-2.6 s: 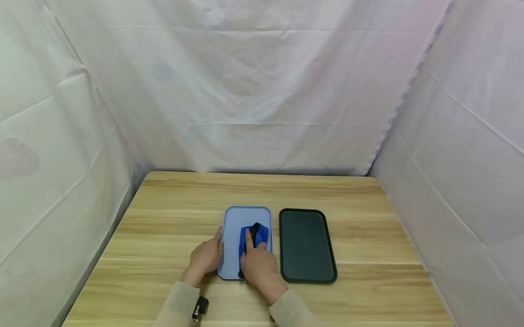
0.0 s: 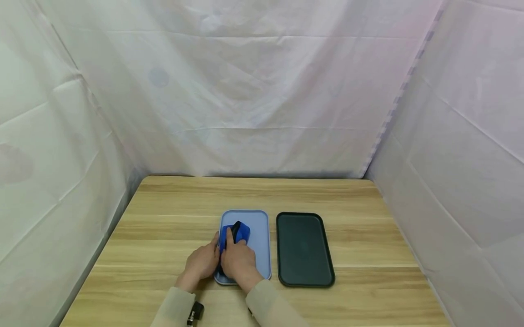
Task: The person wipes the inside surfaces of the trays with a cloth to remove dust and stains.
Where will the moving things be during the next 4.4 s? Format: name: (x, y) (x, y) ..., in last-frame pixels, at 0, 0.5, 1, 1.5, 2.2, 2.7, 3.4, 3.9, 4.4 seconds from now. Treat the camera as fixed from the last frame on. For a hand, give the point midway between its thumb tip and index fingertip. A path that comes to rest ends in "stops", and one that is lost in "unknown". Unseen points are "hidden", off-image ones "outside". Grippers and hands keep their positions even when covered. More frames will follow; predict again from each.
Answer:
blue cloth with black trim: (234, 243) (234, 237) (235, 233) (236, 230) (241, 227) (247, 226) (254, 226) (254, 228) (254, 232)
right hand: (224, 240) (225, 235) (225, 231) (226, 227) (234, 224) (240, 224) (246, 225) (246, 226) (246, 231)

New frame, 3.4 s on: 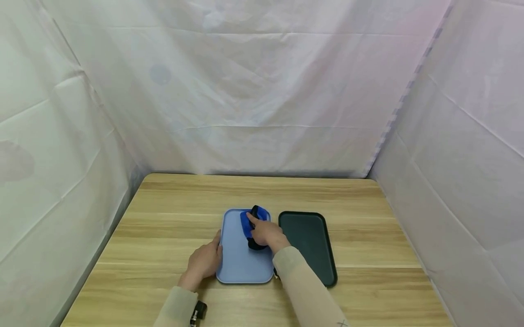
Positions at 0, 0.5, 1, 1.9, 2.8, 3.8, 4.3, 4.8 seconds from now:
blue cloth with black trim: (255, 225) (256, 227) (256, 232) (256, 242) (256, 248) (245, 247) (239, 246) (237, 246)
right hand: (248, 224) (248, 225) (248, 230) (247, 242) (246, 246) (234, 244) (228, 243) (227, 243)

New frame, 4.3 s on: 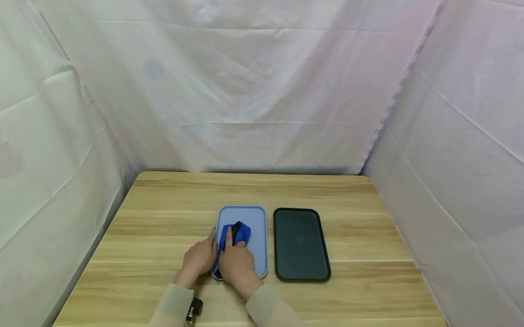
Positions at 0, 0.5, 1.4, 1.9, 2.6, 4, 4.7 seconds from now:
blue cloth with black trim: (234, 243) (232, 243) (234, 235) (235, 230) (236, 226) (271, 228) (300, 227)
left hand: (214, 237) (214, 238) (214, 238) (214, 239) (214, 238) (249, 243) (277, 251)
right hand: (223, 240) (222, 241) (224, 232) (225, 226) (226, 222) (270, 222) (298, 221)

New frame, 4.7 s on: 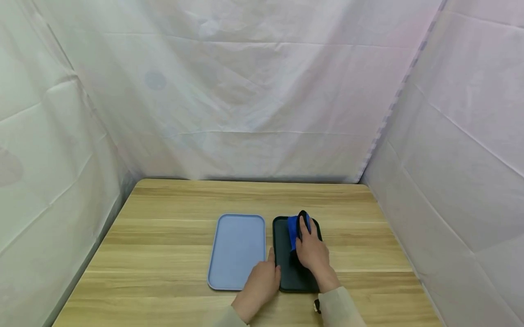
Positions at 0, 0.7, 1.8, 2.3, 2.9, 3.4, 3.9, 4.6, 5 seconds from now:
blue cloth with black trim: (300, 234) (298, 236) (292, 236) (288, 236) (288, 238) (289, 243) (289, 247) (290, 251) (292, 252)
right hand: (298, 228) (293, 232) (286, 232) (282, 232) (280, 235) (281, 241) (282, 245) (283, 249) (287, 250)

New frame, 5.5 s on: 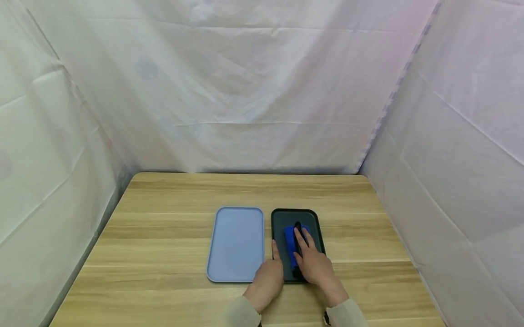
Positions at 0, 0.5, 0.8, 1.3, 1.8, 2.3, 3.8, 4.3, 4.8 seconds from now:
blue cloth with black trim: (298, 246) (304, 247) (306, 247) (307, 247) (307, 244) (306, 239) (302, 231) (296, 229) (289, 228)
right hand: (294, 243) (299, 244) (302, 245) (303, 244) (304, 241) (304, 234) (296, 223) (289, 223) (283, 222)

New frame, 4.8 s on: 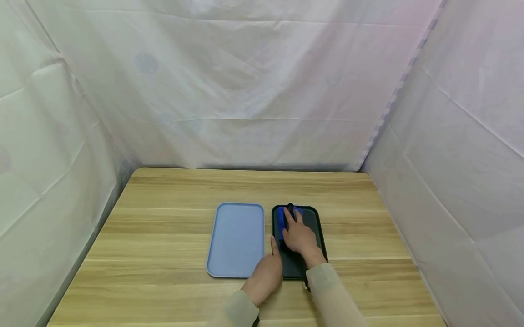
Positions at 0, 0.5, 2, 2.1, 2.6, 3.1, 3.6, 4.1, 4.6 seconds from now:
blue cloth with black trim: (290, 225) (287, 225) (288, 235) (288, 236) (289, 240) (289, 242) (289, 245) (292, 247) (300, 247)
right hand: (284, 219) (278, 221) (279, 232) (279, 233) (280, 237) (279, 240) (282, 244) (286, 245) (294, 244)

